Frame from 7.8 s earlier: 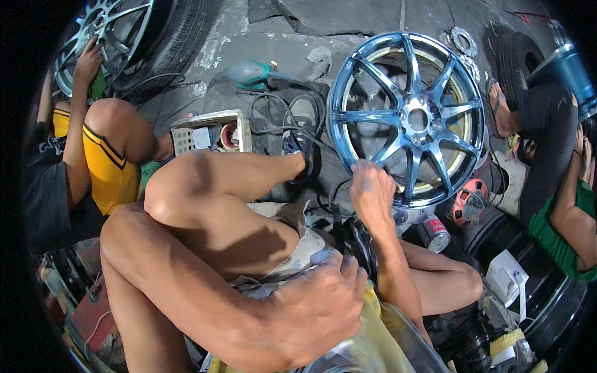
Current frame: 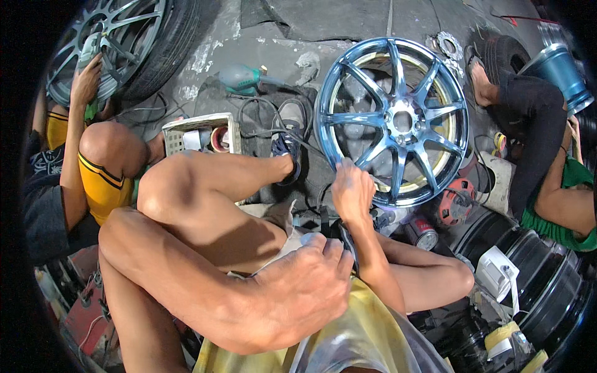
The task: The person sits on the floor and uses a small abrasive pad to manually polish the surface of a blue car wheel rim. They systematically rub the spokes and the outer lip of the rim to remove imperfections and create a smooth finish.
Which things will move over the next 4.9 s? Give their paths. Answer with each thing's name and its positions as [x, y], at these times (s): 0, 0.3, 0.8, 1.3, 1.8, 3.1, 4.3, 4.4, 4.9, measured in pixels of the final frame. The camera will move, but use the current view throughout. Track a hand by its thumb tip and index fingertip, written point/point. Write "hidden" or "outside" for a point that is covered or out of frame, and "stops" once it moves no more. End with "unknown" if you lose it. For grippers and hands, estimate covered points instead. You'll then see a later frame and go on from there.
blue car wheel rim: [397, 122] [397, 122] [397, 122] [397, 122] [397, 122] [397, 122] [413, 132] [410, 130] [404, 128]
small purple-blue abrasive pad: [340, 166] [333, 156] [336, 158] [335, 137] [337, 165] [332, 182] [366, 180] [359, 179] [337, 159]
right hand: [337, 158]/[340, 165] [334, 160]/[336, 154] [331, 157]/[332, 156] [332, 144]/[338, 152] [339, 166]/[343, 171] [333, 186]/[336, 180] [365, 185]/[365, 183] [357, 185]/[359, 183] [339, 168]/[341, 167]

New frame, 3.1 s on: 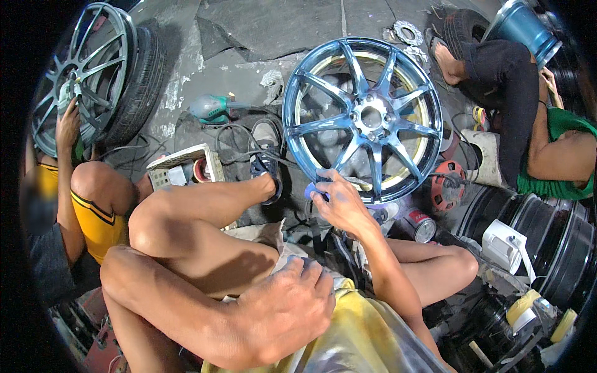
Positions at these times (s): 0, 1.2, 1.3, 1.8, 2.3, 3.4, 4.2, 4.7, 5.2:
blue car wheel rim: [368, 118] [383, 127] [380, 125] [369, 124] [369, 124] [377, 123] [381, 133] [377, 127] [373, 125]
small purple-blue abrasive pad: [313, 191] [348, 183] [339, 184] [315, 168] [311, 153] [390, 193] [369, 192] [316, 170] [330, 189]
left hand: [301, 284]/[305, 270] [274, 175]/[296, 144] [268, 166]/[291, 137] [303, 216]/[305, 200] [299, 239]/[301, 231] [284, 87]/[268, 94] [295, 117]/[278, 125] [312, 76]/[297, 92] [309, 76]/[297, 90]
right hand: [315, 195]/[317, 189] [347, 189]/[347, 187] [339, 190]/[341, 188] [319, 176]/[321, 176] [311, 162]/[315, 166] [392, 191]/[383, 191] [372, 196]/[373, 190] [324, 186]/[318, 172] [328, 189]/[329, 187]

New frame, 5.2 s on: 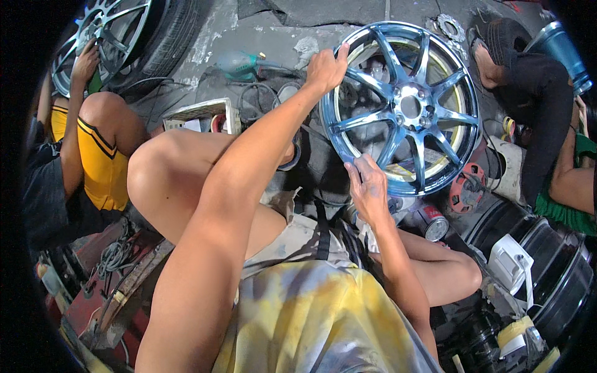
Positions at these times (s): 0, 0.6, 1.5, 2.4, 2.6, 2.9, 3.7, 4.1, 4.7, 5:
small purple-blue abrasive pad: [352, 163] [349, 159] [350, 164] [353, 203] [349, 190] [341, 173] [355, 208] [361, 181] [364, 179] [366, 184]
right hand: [350, 163]/[351, 161] [346, 153]/[349, 152] [358, 174]/[354, 160] [355, 209]/[359, 211] [350, 194]/[353, 192] [339, 178]/[339, 169] [360, 211]/[363, 206] [364, 189]/[365, 176] [371, 189]/[369, 182] [371, 187]/[372, 181]

